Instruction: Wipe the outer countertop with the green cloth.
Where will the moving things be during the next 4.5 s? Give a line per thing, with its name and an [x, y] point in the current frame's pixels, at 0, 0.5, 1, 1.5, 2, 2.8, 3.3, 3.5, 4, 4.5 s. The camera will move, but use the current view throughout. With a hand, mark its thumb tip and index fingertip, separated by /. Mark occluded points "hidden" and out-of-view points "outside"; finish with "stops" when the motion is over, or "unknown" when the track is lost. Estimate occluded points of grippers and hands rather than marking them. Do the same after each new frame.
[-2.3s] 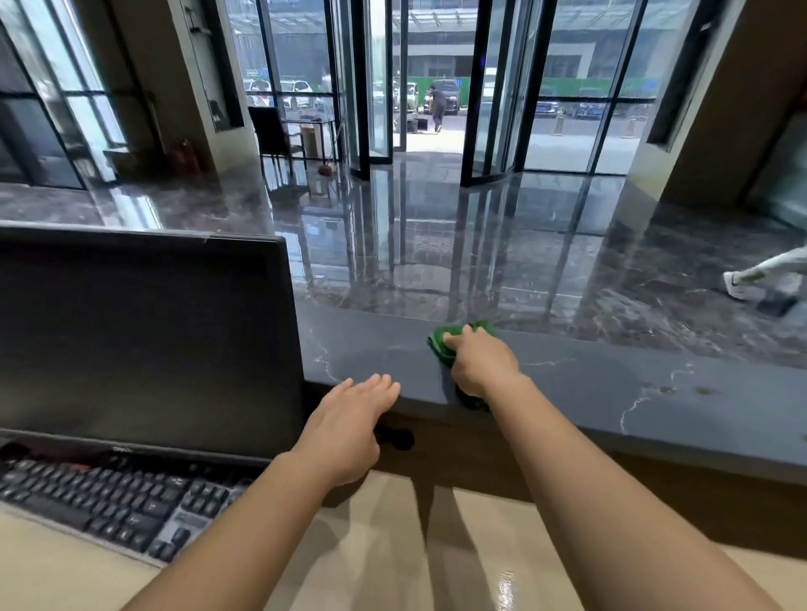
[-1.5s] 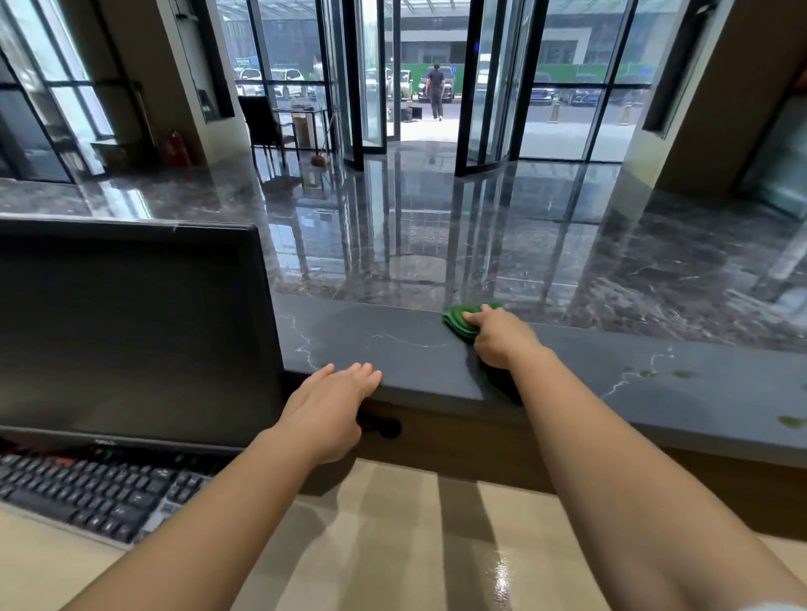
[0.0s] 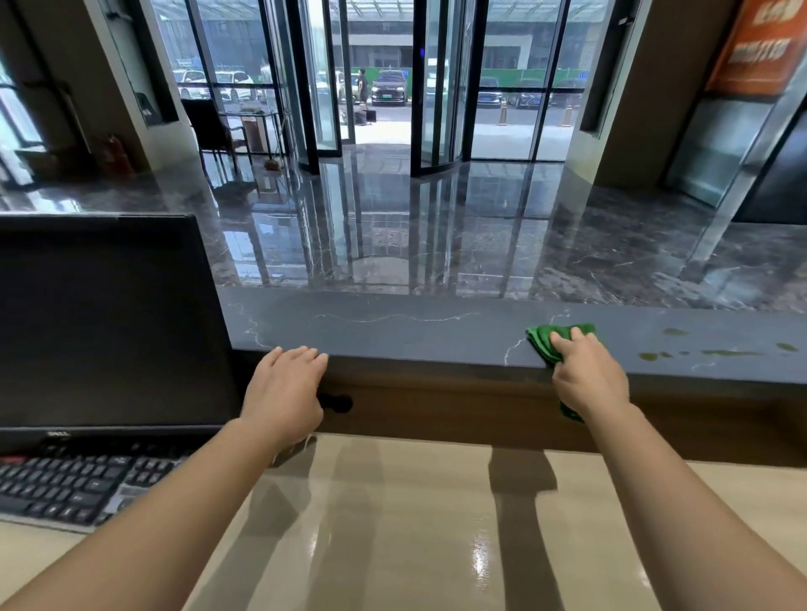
green cloth: [561, 345] [364, 351] [292, 345] [423, 353] [582, 360] [404, 350] [525, 357] [612, 362] [779, 373] [754, 356]
left hand: [315, 384]/[328, 339] [259, 405]/[272, 366] [268, 388]/[275, 353] [412, 402]/[429, 369] [583, 422]/[559, 379] [389, 394]/[400, 368] [527, 394]/[538, 385] [609, 402]/[616, 405] [764, 433]/[745, 387] [551, 394]/[533, 352]
right hand: [570, 361]/[556, 329] [351, 375]/[339, 329] [289, 380]/[262, 356] [444, 397]/[409, 373] [634, 427]/[581, 390] [401, 384]/[379, 365] [544, 398]/[504, 374] [635, 407]/[589, 380] outside/[750, 377] [738, 361]/[726, 343]

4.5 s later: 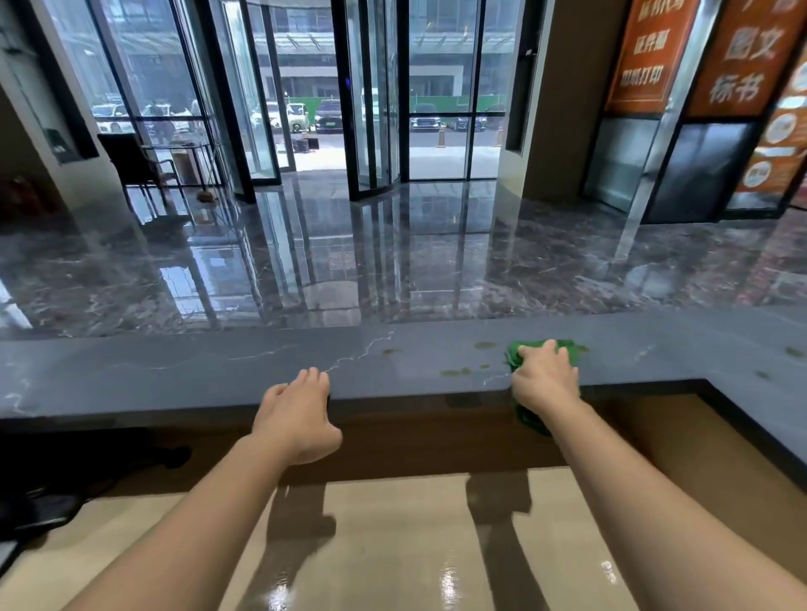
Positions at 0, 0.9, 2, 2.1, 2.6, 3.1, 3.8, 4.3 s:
green cloth: [540, 363] [557, 355] [523, 330] [495, 332] [369, 361] [600, 354] [498, 331] [633, 335]
left hand: [331, 428]/[328, 383] [312, 425]/[325, 363] [316, 427]/[326, 363] [317, 429]/[326, 366] [325, 417]/[327, 392] [460, 402]/[465, 355] [491, 384]/[493, 370] [489, 386]/[496, 370]
right hand: [523, 369]/[522, 352] [551, 352]/[548, 343] [524, 330]/[519, 314] [492, 331]/[489, 318] [365, 370]/[356, 346] [602, 355]/[587, 334] [501, 340]/[486, 318] [627, 335]/[618, 318]

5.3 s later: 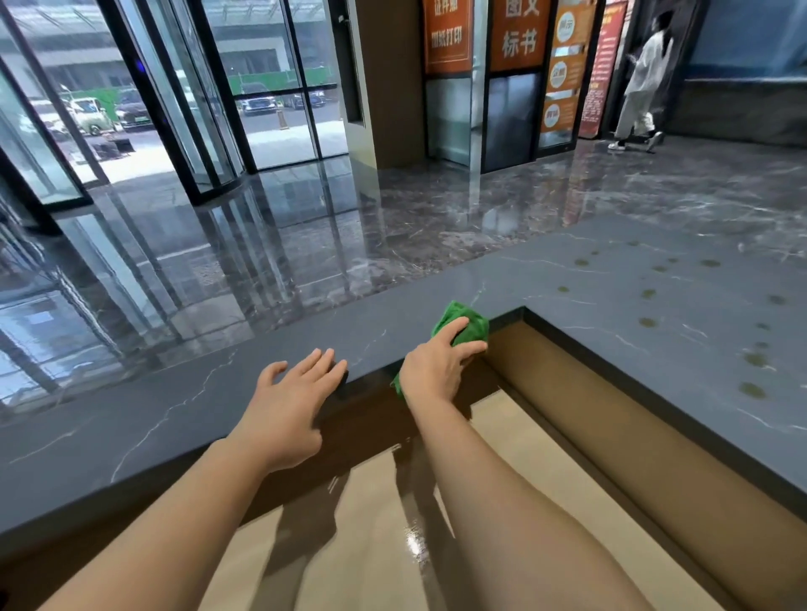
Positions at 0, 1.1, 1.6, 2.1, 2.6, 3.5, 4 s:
green cloth: [455, 331] [469, 312] [431, 311] [519, 269] [502, 291] [530, 240] [487, 265]
left hand: [313, 416]/[347, 348] [322, 426]/[362, 351] [392, 385]/[417, 317] [444, 377]/[463, 307] [494, 392]/[509, 318] [549, 320]/[548, 264] [558, 321]/[548, 268]
right hand: [431, 353]/[468, 317] [465, 337]/[471, 305] [462, 318]/[424, 304] [545, 269]/[520, 271] [523, 301]/[485, 279] [548, 242]/[522, 235] [506, 269]/[473, 258]

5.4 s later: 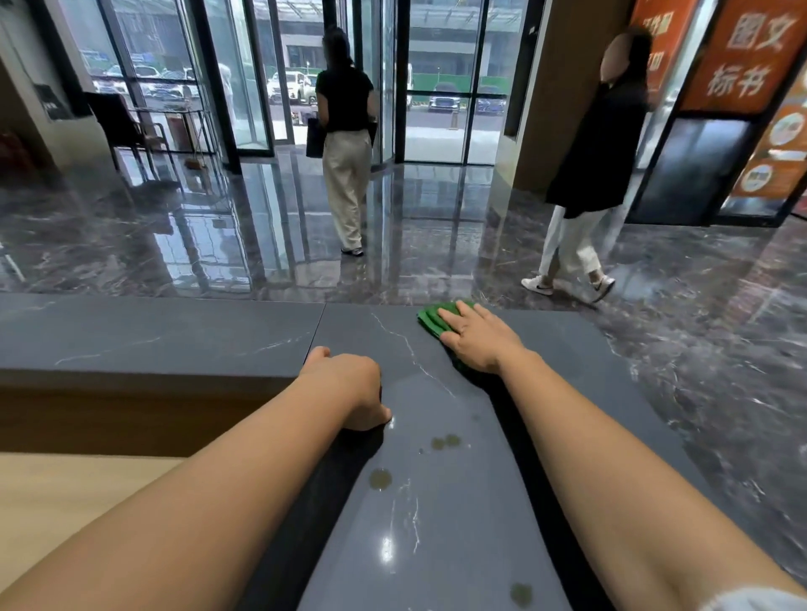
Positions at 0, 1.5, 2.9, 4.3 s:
green cloth: [445, 320] [575, 342] [525, 420] [488, 472]
left hand: [392, 402]/[372, 384] [394, 401]/[379, 374] [426, 516]/[388, 465] [425, 516]/[385, 468]
right hand: [442, 331]/[439, 307] [557, 349]/[561, 320] [497, 434]/[500, 385] [452, 490]/[461, 430]

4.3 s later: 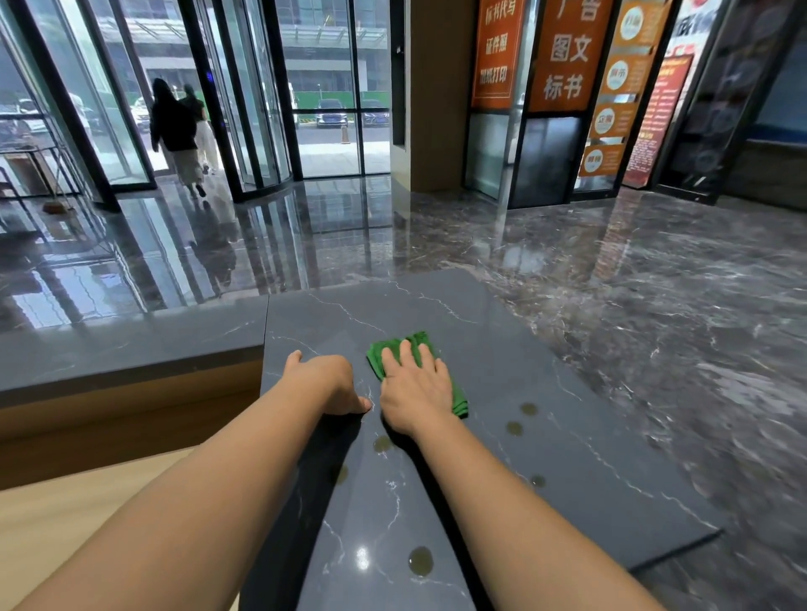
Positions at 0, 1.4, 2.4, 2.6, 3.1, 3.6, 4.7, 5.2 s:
green cloth: [410, 362] [419, 392] [462, 428] [462, 428] [603, 428] [450, 482] [478, 419] [500, 348]
left hand: [375, 394]/[343, 382] [398, 495]/[361, 435] [399, 495]/[359, 441] [398, 495]/[360, 440] [403, 498]/[370, 433] [384, 585]/[367, 487] [369, 561]/[359, 516] [263, 369]/[251, 362]
right hand: [389, 376]/[389, 343] [416, 407]/[406, 372] [436, 442]/[437, 395] [458, 449]/[443, 405] [592, 445]/[579, 400] [427, 512]/[422, 447] [473, 442]/[463, 403] [493, 363]/[493, 335]

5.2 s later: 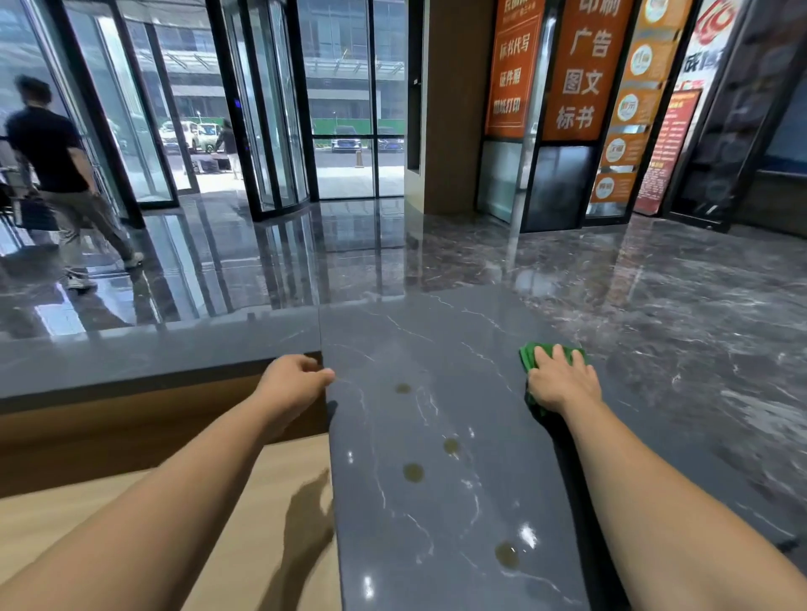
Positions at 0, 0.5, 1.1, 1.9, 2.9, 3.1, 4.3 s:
green cloth: [550, 359] [454, 330] [392, 334] [342, 365] [365, 398] [344, 406] [388, 444]
left hand: [333, 369]/[317, 364] [304, 347]/[315, 375] [293, 331]/[316, 367] [298, 336]/[328, 371] [276, 378]/[317, 422] [278, 382]/[326, 432] [284, 429]/[319, 477]
right hand: [545, 373]/[541, 347] [436, 334]/[446, 315] [395, 343]/[387, 322] [309, 377]/[321, 344] [332, 413]/[343, 369] [327, 428]/[319, 387] [389, 465]/[367, 423]

